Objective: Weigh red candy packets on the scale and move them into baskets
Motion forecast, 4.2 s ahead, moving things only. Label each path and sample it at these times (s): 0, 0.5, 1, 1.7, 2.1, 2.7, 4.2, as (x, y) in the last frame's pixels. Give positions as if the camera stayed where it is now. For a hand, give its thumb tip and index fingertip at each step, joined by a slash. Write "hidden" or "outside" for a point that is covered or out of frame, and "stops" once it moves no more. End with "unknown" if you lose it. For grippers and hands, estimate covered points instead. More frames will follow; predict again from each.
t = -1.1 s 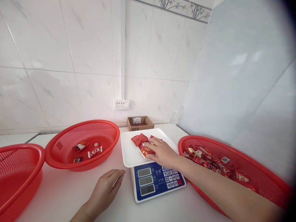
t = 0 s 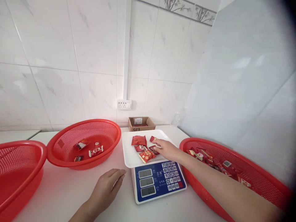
left hand: (122, 176)/(127, 175) (122, 176)/(127, 174) (122, 176)/(126, 174) (122, 167)/(124, 164) (145, 163)/(145, 160) (160, 159)/(156, 139) (162, 152)/(157, 151)
right hand: (154, 147)/(151, 143) (146, 142)/(146, 135) (151, 149)/(149, 140) (176, 213)/(170, 211) (176, 216)/(170, 213) (177, 218)/(170, 214) (176, 219)/(170, 215)

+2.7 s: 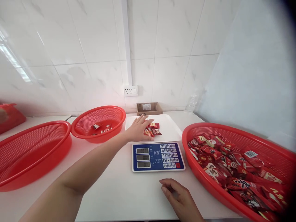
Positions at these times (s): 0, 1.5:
left hand: (154, 138)/(154, 121) (160, 134)/(156, 133)

